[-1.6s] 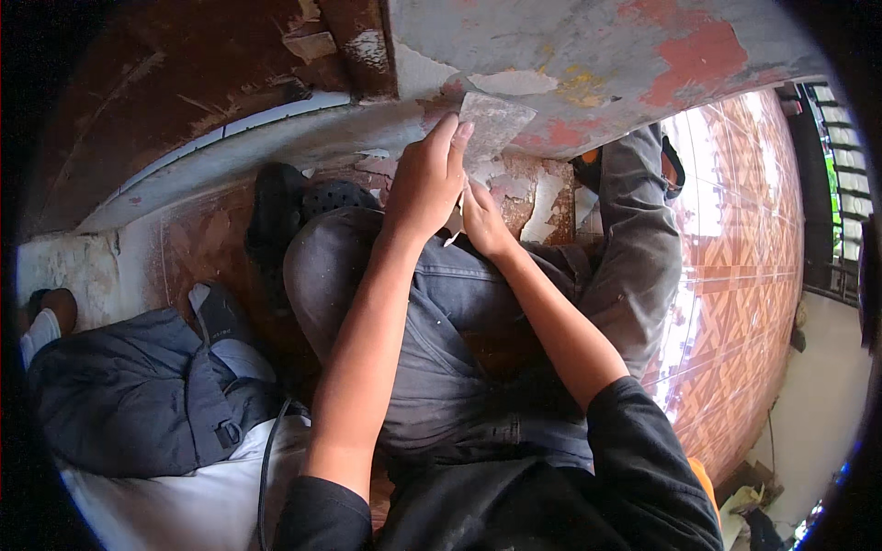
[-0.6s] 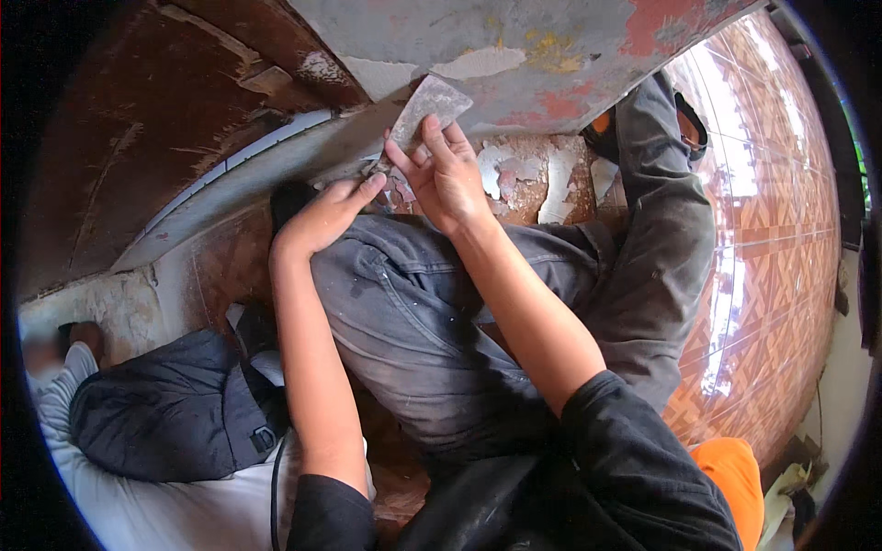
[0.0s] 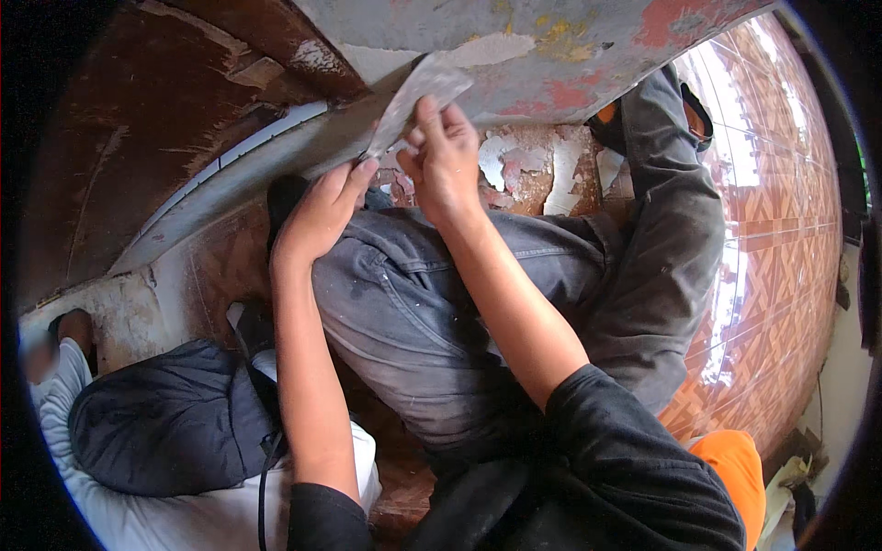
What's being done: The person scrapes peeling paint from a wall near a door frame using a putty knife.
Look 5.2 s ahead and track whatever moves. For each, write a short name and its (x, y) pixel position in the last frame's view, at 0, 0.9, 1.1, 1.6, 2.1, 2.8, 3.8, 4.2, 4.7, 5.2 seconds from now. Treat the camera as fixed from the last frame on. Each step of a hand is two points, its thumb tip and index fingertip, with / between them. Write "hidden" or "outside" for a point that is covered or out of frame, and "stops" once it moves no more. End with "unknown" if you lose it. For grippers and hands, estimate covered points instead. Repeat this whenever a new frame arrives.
metal putty knife with dark handle: (384, 135) (390, 158) (402, 168) (393, 175) (431, 159) (428, 139) (447, 115) (434, 142) (444, 116) (423, 137)
left hand: (374, 160)/(364, 191) (372, 200)/(367, 220) (397, 211)/(389, 212) (415, 108)/(394, 90) (426, 86)/(425, 82) (424, 92)/(416, 105) (446, 76)/(440, 80) (428, 100)/(416, 114) (440, 75)/(430, 79) (418, 98)/(410, 102)
right hand: (433, 95)/(414, 101) (422, 123)/(398, 130) (433, 124)/(412, 126) (418, 133)/(393, 137) (459, 136)/(416, 195) (421, 148)/(392, 172) (408, 146)/(389, 147) (421, 153)/(397, 183) (415, 139)/(388, 147) (402, 155)/(380, 171)

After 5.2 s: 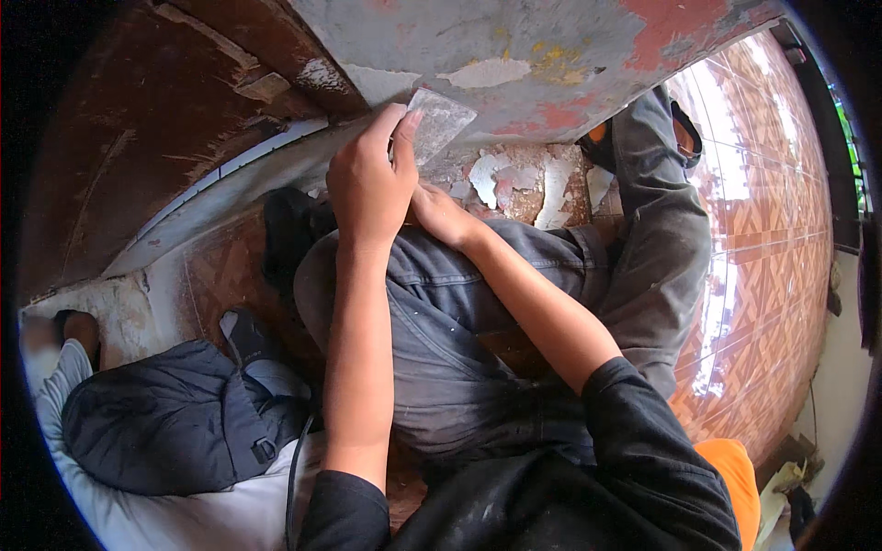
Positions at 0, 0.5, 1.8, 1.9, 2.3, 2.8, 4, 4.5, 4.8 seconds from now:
metal putty knife with dark handle: (420, 154) (424, 133) (445, 119) (446, 117) (456, 109) (449, 107) (503, 181) (506, 170) (500, 160)
left hand: (417, 117)/(408, 121) (418, 104)/(409, 109) (431, 106)/(422, 112) (428, 108)/(423, 114) (443, 105)/(437, 106) (432, 108)/(421, 113) (436, 138)/(430, 133) (461, 144)/(463, 138) (469, 147)/(465, 147)
right hand: (399, 171)/(377, 186) (372, 180)/(354, 180) (376, 185)/(367, 183) (378, 181)/(367, 180) (386, 182)/(371, 179) (381, 186)/(367, 181) (503, 193)/(505, 207) (515, 181)/(509, 210) (503, 174)/(500, 207)

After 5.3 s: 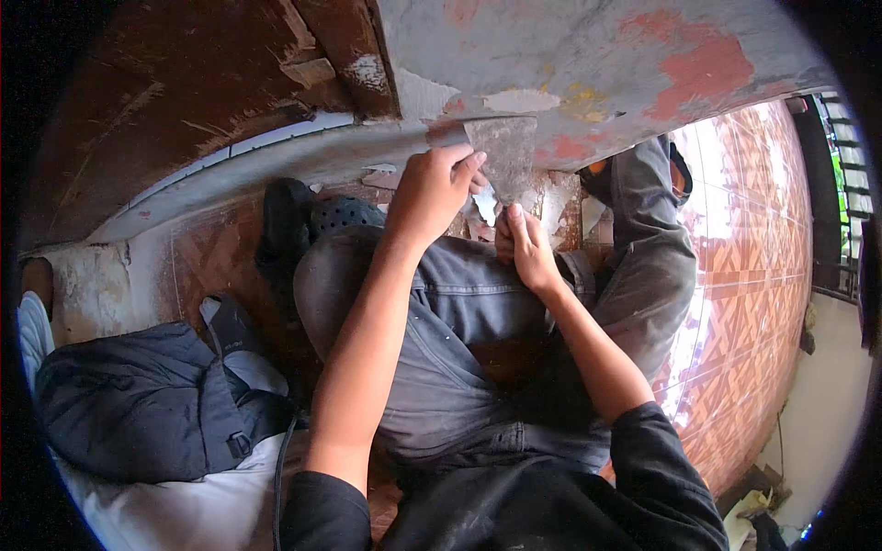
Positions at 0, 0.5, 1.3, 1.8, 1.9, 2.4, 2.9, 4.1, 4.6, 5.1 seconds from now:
metal putty knife with dark handle: (509, 193) (518, 191) (516, 200) (513, 193) (515, 189) (532, 202) (563, 246) (482, 166) (499, 153) (473, 183)
left hand: (481, 156)/(475, 170) (490, 154)/(481, 169) (496, 152)/(493, 168) (491, 144)/(486, 165) (491, 147)/(485, 169) (488, 169)/(480, 179) (530, 210)/(530, 200) (495, 180)/(488, 172) (443, 116)/(464, 116) (415, 109)/(445, 111)
right hand: (513, 203)/(508, 235) (520, 205)/(516, 239) (518, 211)/(509, 244) (514, 205)/(505, 237) (517, 201)/(505, 235) (541, 233)/(544, 233) (592, 264)/(602, 241) (442, 269)/(519, 297) (458, 239)/(535, 275) (431, 323)/(519, 328)

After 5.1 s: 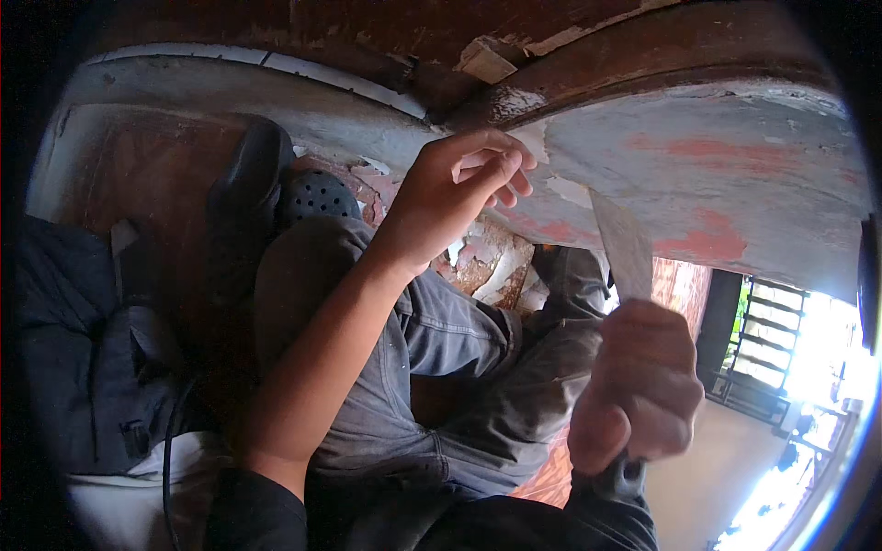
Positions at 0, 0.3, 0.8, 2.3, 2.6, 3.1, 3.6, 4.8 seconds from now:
metal putty knife with dark handle: (634, 289) (596, 250) (580, 251) (583, 285) (636, 288) (645, 269) (655, 288) (571, 315)
left hand: (522, 156)/(532, 169) (505, 128)/(524, 149) (487, 121)/(513, 143) (488, 126)/(515, 151) (491, 127)/(512, 155) (495, 131)/(513, 153) unknown
right hand: (604, 382)/(604, 386) (514, 372)/(559, 371) (517, 325)/(561, 355) (530, 336)/(563, 364) (602, 380)/(614, 379) (611, 381)/(632, 358) (662, 371)/(625, 354) (523, 367)/(556, 389)

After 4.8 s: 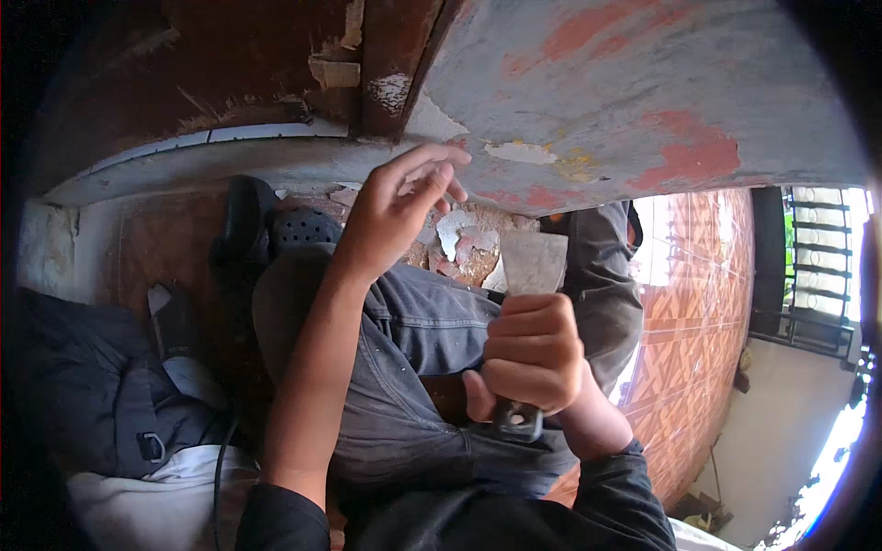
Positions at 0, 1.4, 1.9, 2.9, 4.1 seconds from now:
metal putty knife with dark handle: (532, 291) (376, 245) (379, 228) (398, 221) (394, 267)
left hand: (448, 165)/(467, 166) (170, 143)/(198, 127) (171, 149)/(192, 129) (168, 155)/(193, 130) (176, 154)/(208, 126)
right hand: (481, 358)/(532, 377) (325, 333)/(337, 330) (312, 310)/(323, 309) (326, 320)/(334, 313) (340, 361)/(350, 352)

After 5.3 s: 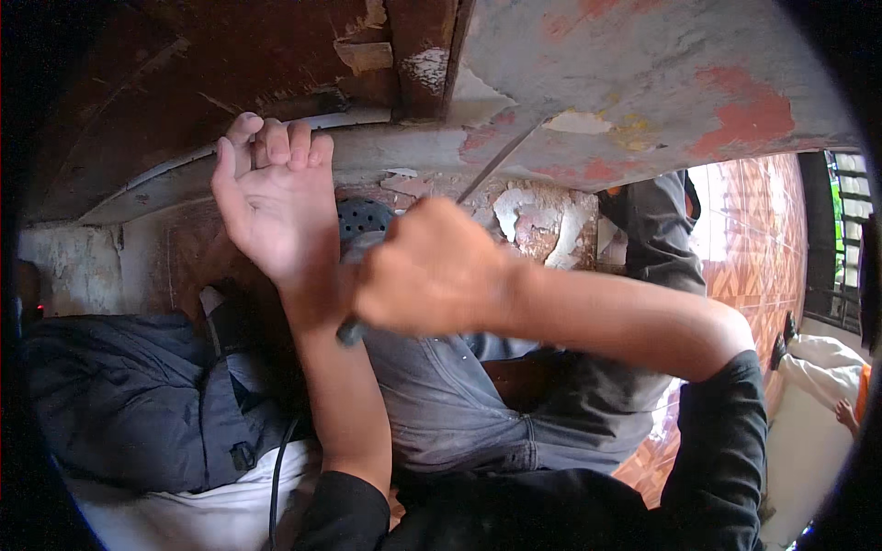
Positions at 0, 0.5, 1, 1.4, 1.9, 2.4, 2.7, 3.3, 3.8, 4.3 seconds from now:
metal putty knife with dark handle: (460, 200) (496, 169) (468, 190) (494, 185) (556, 289) (643, 278) (563, 278) (527, 218) (510, 213) (501, 206)
left hand: (217, 150)/(251, 119) (209, 155)/(242, 125) (210, 151)/(242, 121) (208, 157)/(237, 131) (246, 137)/(289, 112) (559, 274)/(560, 212) (550, 220)/(538, 177) (522, 160)/(525, 153) (509, 157)/(507, 154) (503, 154)/(501, 149)
right hand: (386, 292)/(404, 282) (399, 246)/(403, 240) (388, 304)/(406, 300) (412, 278)/(421, 271) (484, 370)/(501, 356) (690, 275)/(665, 271) (594, 325)/(585, 293) (530, 244)/(526, 263) (508, 233)/(503, 254) (496, 230)/(480, 242)

